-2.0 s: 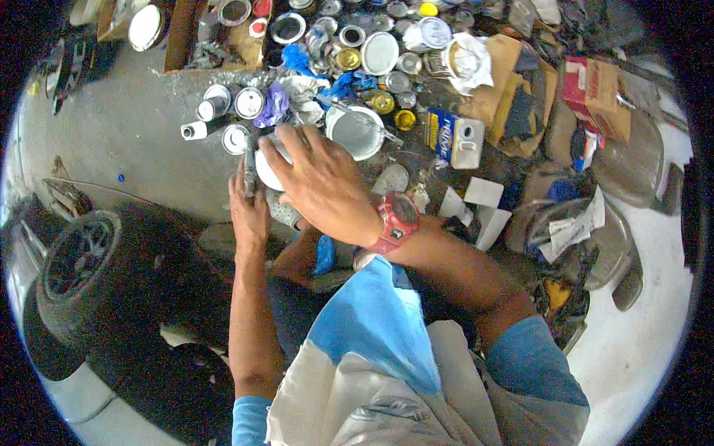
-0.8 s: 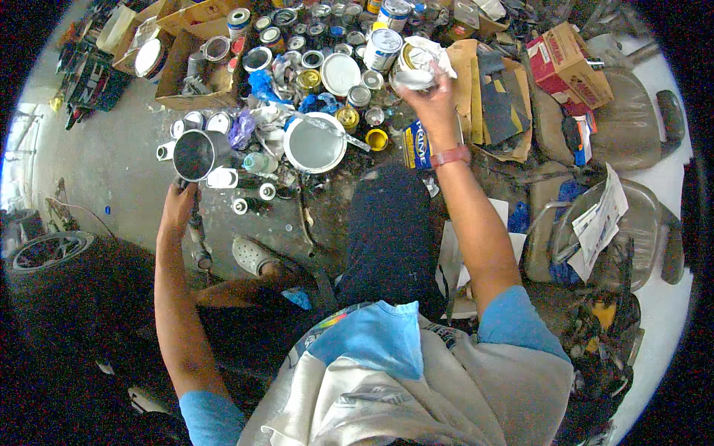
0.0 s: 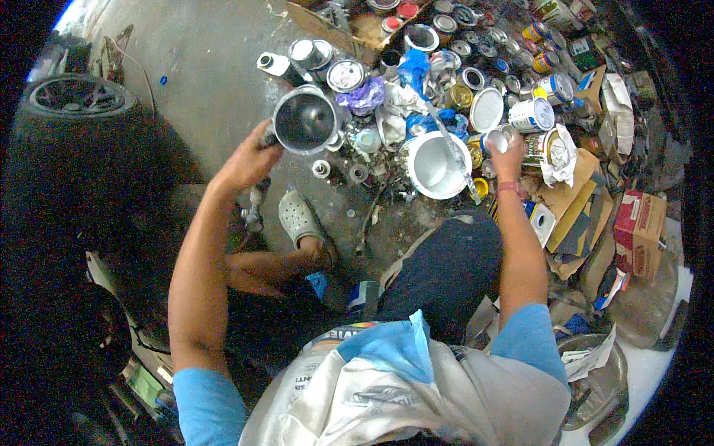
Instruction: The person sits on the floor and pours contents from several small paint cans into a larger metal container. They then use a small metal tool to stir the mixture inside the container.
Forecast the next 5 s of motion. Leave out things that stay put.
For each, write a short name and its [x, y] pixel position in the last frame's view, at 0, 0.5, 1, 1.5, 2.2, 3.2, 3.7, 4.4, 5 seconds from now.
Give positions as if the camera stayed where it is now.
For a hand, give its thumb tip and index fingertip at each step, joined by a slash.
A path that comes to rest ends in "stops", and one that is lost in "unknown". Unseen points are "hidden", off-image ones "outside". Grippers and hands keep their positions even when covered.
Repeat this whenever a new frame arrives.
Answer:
spray gun with metal cup: [301, 123] [218, 100] [217, 104] [217, 115] [279, 130] [290, 144] [283, 139] [280, 148] [283, 146]
green rectangular Nippon Paint can: [334, 140] [334, 140] [311, 137] [322, 111] [379, 97] [390, 68] [387, 45] [382, 51] [374, 36]
left hand: [281, 150]/[280, 129] [212, 126]/[213, 130] [206, 132]/[208, 135] [201, 147]/[205, 141] [248, 161]/[246, 144] [259, 174]/[259, 148] [252, 171]/[258, 151] [250, 176]/[252, 160] [254, 174]/[257, 162]
right hand: [488, 137]/[512, 122] [300, 167]/[319, 121] [285, 156]/[291, 133] [200, 190]/[212, 127] [254, 200]/[186, 144] [219, 169]/[185, 148] [195, 158]/[168, 141] [175, 186]/[147, 173] [178, 185]/[145, 174]

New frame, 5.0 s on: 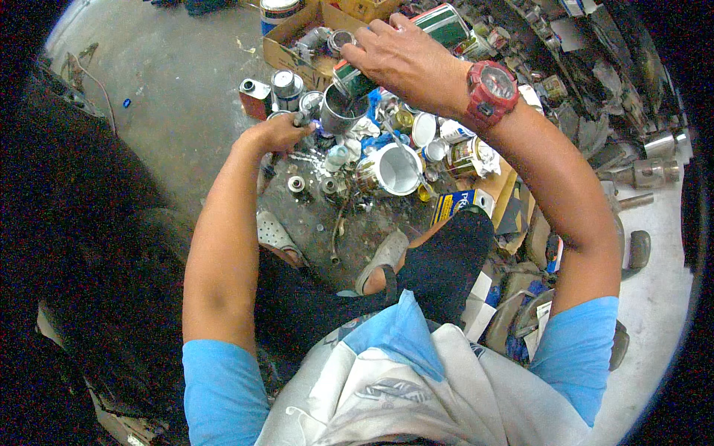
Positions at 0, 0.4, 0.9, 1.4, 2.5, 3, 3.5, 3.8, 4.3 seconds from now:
green rectangular Nippon Paint can: [399, 50] [397, 53] [398, 58] [396, 58] [391, 54] [388, 54] [386, 54] [384, 53] [381, 50]
right hand: [376, 64]/[356, 51] [367, 66]/[352, 53] [379, 71]/[339, 36] [380, 65]/[352, 52] [363, 65]/[341, 52] [359, 67]/[329, 53] [354, 65]/[327, 53] [352, 66]/[325, 53] [347, 61]/[322, 52]

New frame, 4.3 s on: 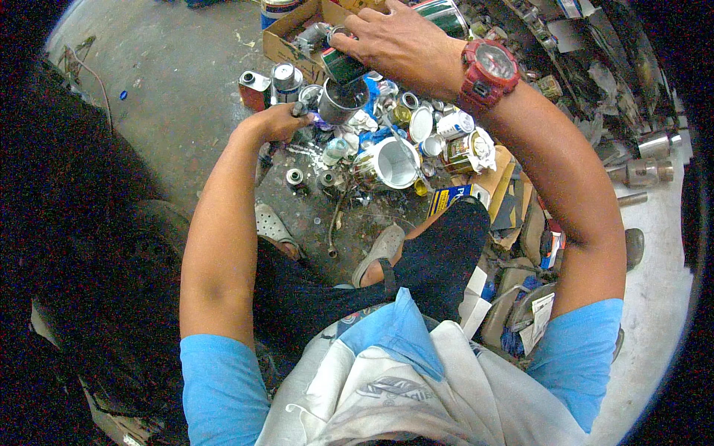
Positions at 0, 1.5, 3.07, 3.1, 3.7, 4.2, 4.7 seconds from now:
spray gun with metal cup: [338, 100] [338, 99] [335, 99] [336, 98] [315, 89] [270, 70] [279, 77]
green rectangular Nippon Paint can: [394, 41] [381, 38] [334, 60] [334, 60] [350, 60] [292, 123] [301, 134]
left hand: [316, 119]/[304, 117] [313, 118]/[302, 118] [314, 115]/[303, 112] [313, 115]/[302, 112] [301, 110]/[285, 121] [264, 89]/[252, 107] [269, 94]/[254, 111]
right hand: [360, 51]/[337, 41] [358, 45]/[346, 33] [353, 52]/[349, 42] [355, 51]/[350, 41] [377, 73]/[388, 33] [318, 112]/[327, 86] [319, 113]/[319, 101]

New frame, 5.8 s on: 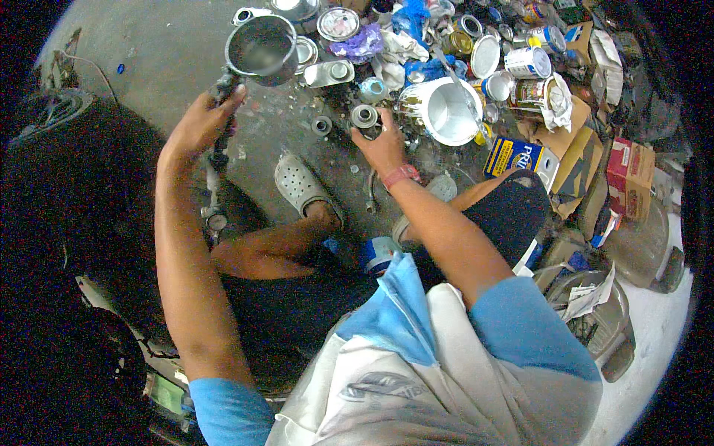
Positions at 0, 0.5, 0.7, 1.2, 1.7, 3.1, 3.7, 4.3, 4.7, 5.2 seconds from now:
spray gun with metal cup: [259, 54] [293, 73] [306, 89] [312, 87] [319, 82] [316, 61] [427, 65] [506, 123] [513, 118] [522, 134]
small dark round metal bottle: [367, 120] [404, 44] [407, 39] [407, 23] [405, 15] [368, 127] stops
blue and yellow Prime tin: [521, 162] [521, 162] [521, 162] [521, 162] [521, 162] [521, 162] [521, 162] [547, 187] [611, 183] [610, 177]
left hand: [244, 88]/[231, 114] [261, 117]/[252, 125] [270, 130]/[261, 133] [275, 132]/[262, 126] [281, 125]/[270, 120] [288, 96]/[273, 99] [412, 93]/[386, 102] [501, 149]/[471, 138] [501, 146]/[466, 124] [499, 151]/[460, 129]
right hand: [352, 129]/[370, 107] [388, 123]/[379, 50] [394, 129]/[365, 56] [400, 116]/[353, 40] [413, 94]/[351, 19] [369, 138]/[378, 119] [574, 201]/[595, 184] [563, 206]/[576, 221] [624, 240]/[662, 239] [624, 260]/[684, 242]

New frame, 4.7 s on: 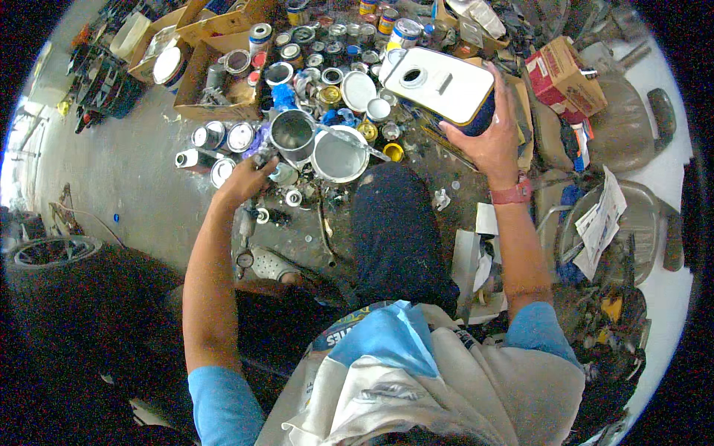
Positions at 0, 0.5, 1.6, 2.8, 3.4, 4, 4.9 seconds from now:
spray gun with metal cup: [290, 135] [294, 141] [296, 144] [195, 191] [193, 183] [197, 182] [202, 183]
blue and yellow Prime tin: [441, 91] [337, 107] [371, 89] [445, 138] [444, 146] stops
flat metal stirring stick: [350, 139] [350, 139] [350, 139] [350, 139] [350, 139] [344, 132] [404, 84]
left hand: [278, 162]/[269, 164] [275, 166]/[265, 169] [276, 169]/[264, 168] [199, 203]/[203, 216] [200, 194]/[204, 205] [210, 194]/[210, 200] [212, 192]/[213, 198]
right hand: [447, 122]/[494, 63] [356, 145]/[326, 46] [360, 134]/[357, 38] [418, 127]/[456, 137] [392, 147]/[414, 139] [348, 134]/[357, 121] [389, 79]/[396, 85]

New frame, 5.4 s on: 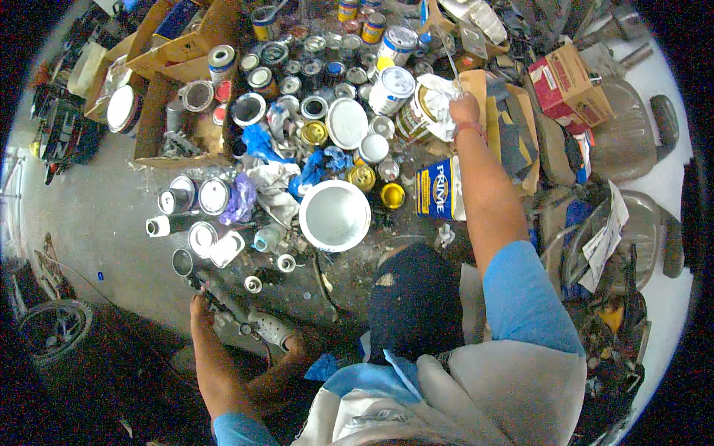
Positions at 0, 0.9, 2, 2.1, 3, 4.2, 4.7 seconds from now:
spray gun with metal cup: [185, 266] [197, 283] stops
flat metal stirring stick: [452, 61] [399, 18] [327, 165] [328, 170] [348, 168] [434, 167] [446, 148]
white rag: [440, 104] [437, 238] [341, 358] [339, 359] [431, 320] [577, 209] [600, 233]
left hand: [204, 284]/[206, 290] [454, 349]/[435, 318] outside outside outside [646, 285]/[649, 277] [656, 303]/[658, 300]
right hand: [449, 96]/[458, 95] [566, 301]/[554, 279] [515, 430]/[508, 414] [515, 437]/[509, 421] [532, 440]/[519, 427] [602, 362]/[593, 357] [606, 357]/[596, 353]

